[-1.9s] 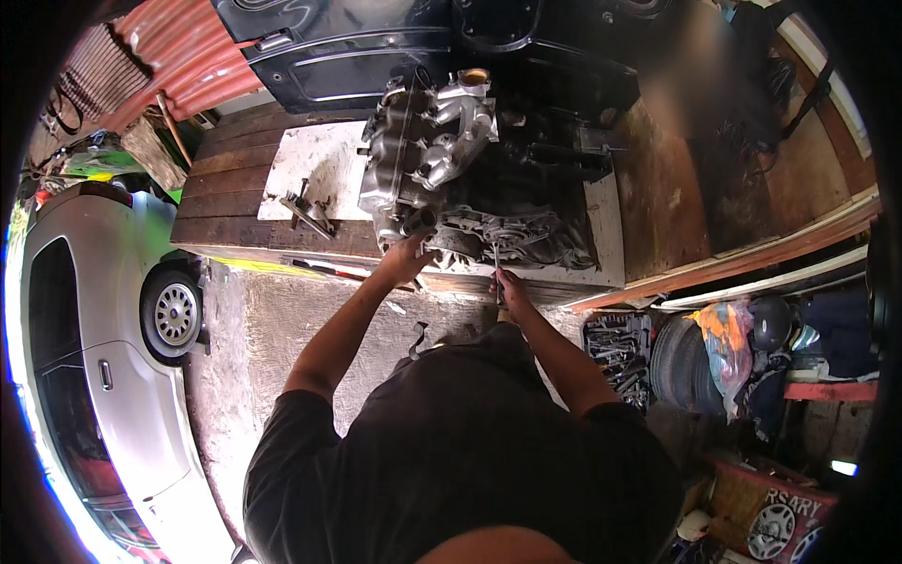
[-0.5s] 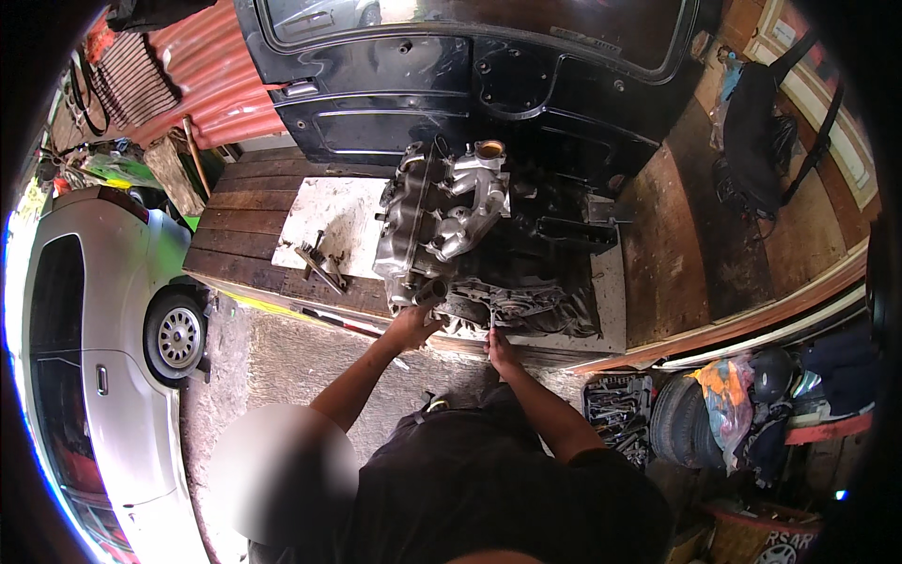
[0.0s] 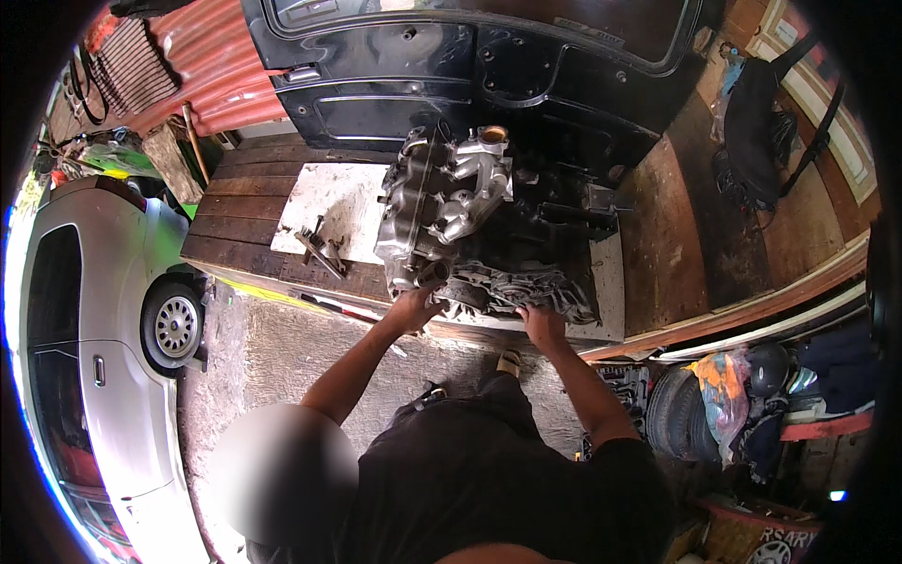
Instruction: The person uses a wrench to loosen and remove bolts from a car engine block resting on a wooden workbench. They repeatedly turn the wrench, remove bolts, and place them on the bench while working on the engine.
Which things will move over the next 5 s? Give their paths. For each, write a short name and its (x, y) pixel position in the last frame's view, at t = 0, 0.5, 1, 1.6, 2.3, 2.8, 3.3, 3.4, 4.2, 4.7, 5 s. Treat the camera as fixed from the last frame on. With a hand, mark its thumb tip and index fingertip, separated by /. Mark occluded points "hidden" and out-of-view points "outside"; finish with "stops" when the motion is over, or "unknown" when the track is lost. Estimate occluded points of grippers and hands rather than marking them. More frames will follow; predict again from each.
silver metal wrench: (519, 309) (518, 290) (516, 318) (490, 325) (490, 319) (520, 304) (518, 304) (524, 311) (488, 322) (501, 317) (519, 307)
right hand: (520, 311)/(531, 314) (529, 300)/(531, 298) (514, 316)/(509, 318) (493, 315)/(483, 325) (491, 313)/(484, 322) (522, 306)/(532, 308) (532, 311)/(535, 309) (531, 316)/(532, 316) (491, 316)/(481, 328) (500, 314)/(508, 321) (518, 309)/(533, 308)

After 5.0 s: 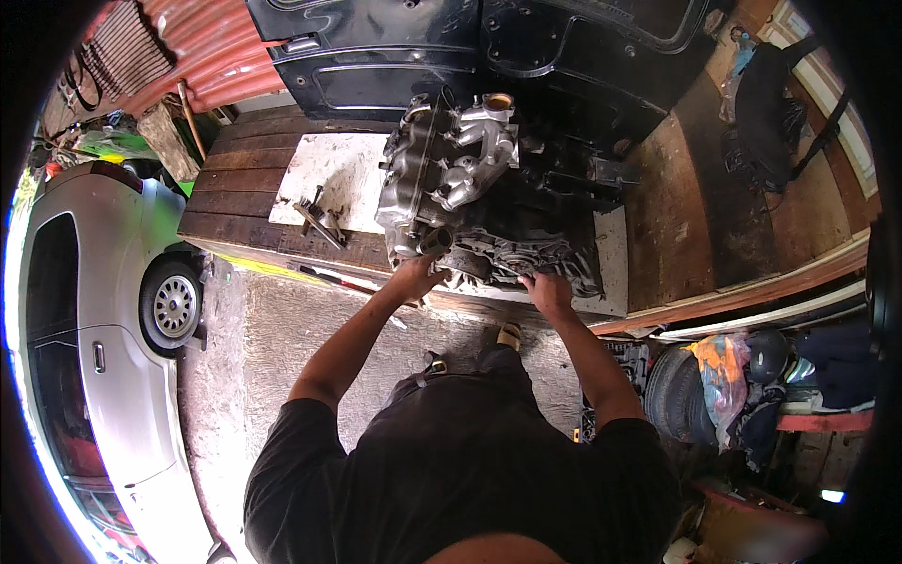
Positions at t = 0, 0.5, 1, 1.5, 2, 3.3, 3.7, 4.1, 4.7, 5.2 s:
silver metal wrench: (521, 278) (518, 289) (513, 288) (499, 292) (500, 293) (505, 293) (524, 271) (521, 278) (505, 293) (488, 295)
right hand: (520, 280)/(536, 280) (520, 295)/(528, 295) (514, 287)/(507, 286) (502, 289)/(492, 297) (502, 288)/(495, 294) (503, 286)/(507, 289) (525, 274)/(534, 274) (525, 284)/(527, 282) (507, 289)/(500, 286) (489, 291)/(485, 289)

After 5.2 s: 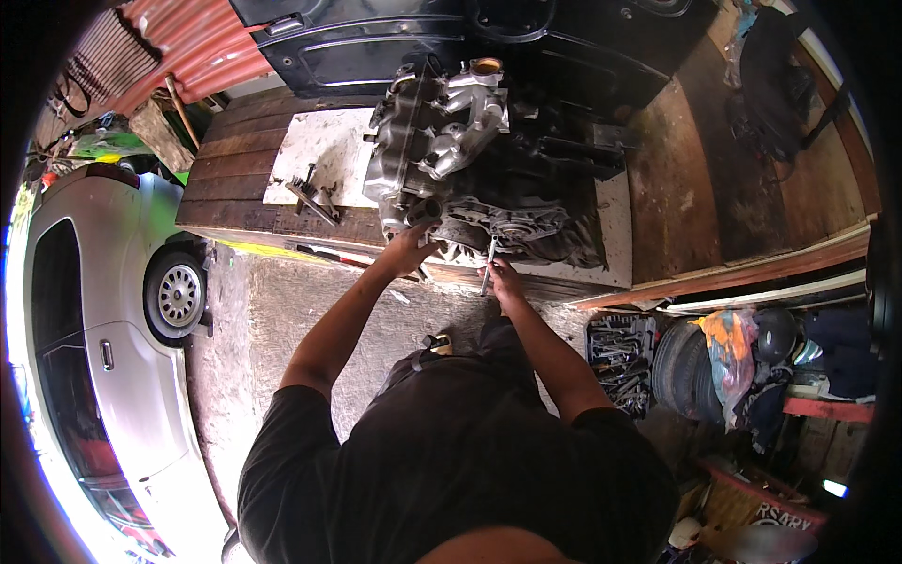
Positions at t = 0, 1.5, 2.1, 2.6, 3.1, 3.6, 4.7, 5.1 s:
silver metal wrench: (488, 266) (522, 244) (520, 253) (505, 261) (492, 264) (486, 268) (541, 236) (540, 257)
right hand: (488, 263)/(484, 261) (524, 247)/(534, 246) (524, 264)/(525, 261) (505, 264)/(499, 260) (498, 256)/(487, 267) (489, 262)/(478, 273) (540, 243)/(545, 236) (537, 267)/(535, 260)

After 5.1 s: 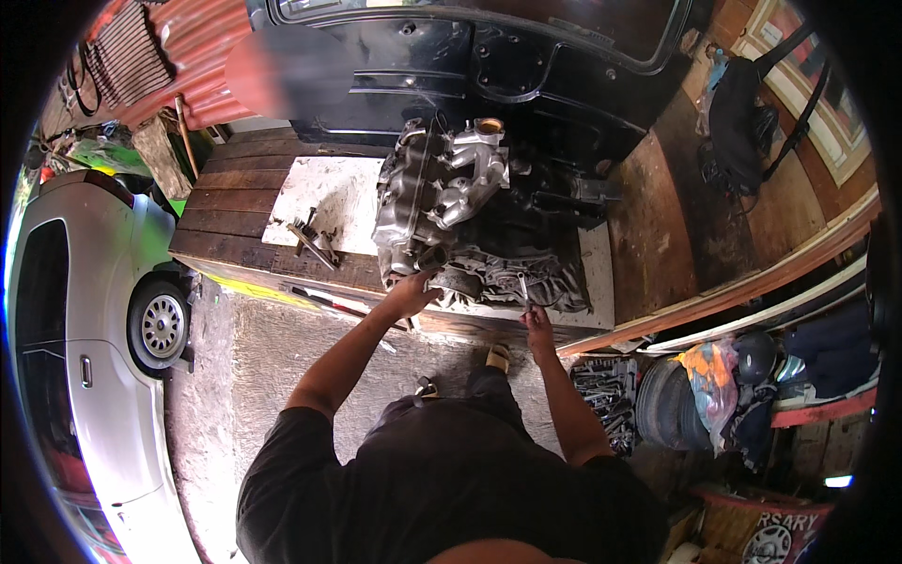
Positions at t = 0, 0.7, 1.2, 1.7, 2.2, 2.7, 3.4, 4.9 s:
silver metal wrench: (528, 303) (487, 312) (480, 312) (485, 309) (511, 298) (511, 295) (493, 312) (485, 308)
right hand: (526, 313)/(524, 307) (490, 311)/(480, 317) (484, 308)/(473, 318) (484, 306)/(478, 313) (513, 298)/(521, 297) (518, 300)/(523, 298) (490, 312)/(487, 312) (485, 306)/(479, 313)

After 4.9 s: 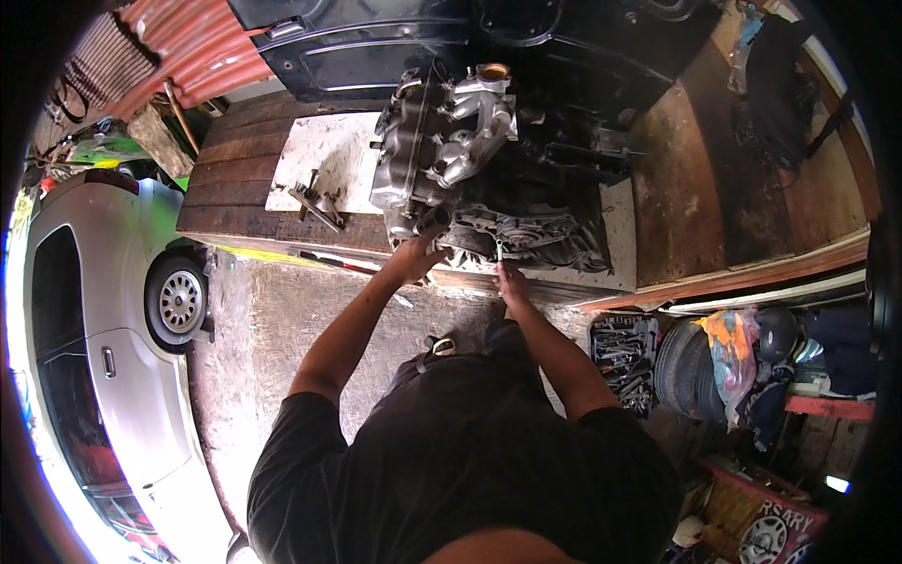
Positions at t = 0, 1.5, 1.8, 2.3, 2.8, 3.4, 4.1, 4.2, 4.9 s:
silver metal wrench: (500, 265) (497, 271) (491, 270) (488, 267) (523, 252) (529, 242) (503, 268) (499, 268) (481, 265)
right hand: (499, 263)/(494, 270) (504, 264)/(494, 268) (497, 262)/(488, 265) (492, 258)/(483, 263) (523, 254)/(534, 257) (534, 253)/(537, 252) (507, 265)/(500, 266) (503, 264)/(495, 265) (488, 261)/(478, 262)

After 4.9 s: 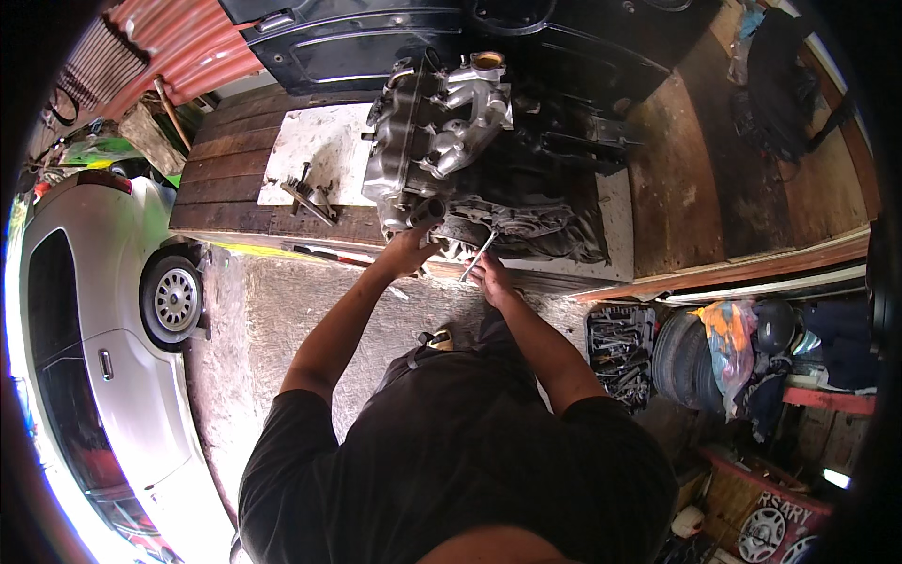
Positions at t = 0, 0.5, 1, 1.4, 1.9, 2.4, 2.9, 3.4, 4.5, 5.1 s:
silver metal wrench: (478, 257) (504, 252) (525, 239) (522, 243) (520, 256) (479, 262) (471, 257) (502, 252) (524, 251) (513, 258)
right hand: (485, 252)/(474, 253) (502, 250)/(504, 253) (526, 242)/(536, 239) (528, 247)/(535, 243) (519, 259)/(515, 255) (488, 256)/(480, 255) (482, 250)/(470, 251) (500, 249)/(504, 252) (514, 255)/(524, 259) (502, 257)/(511, 271)

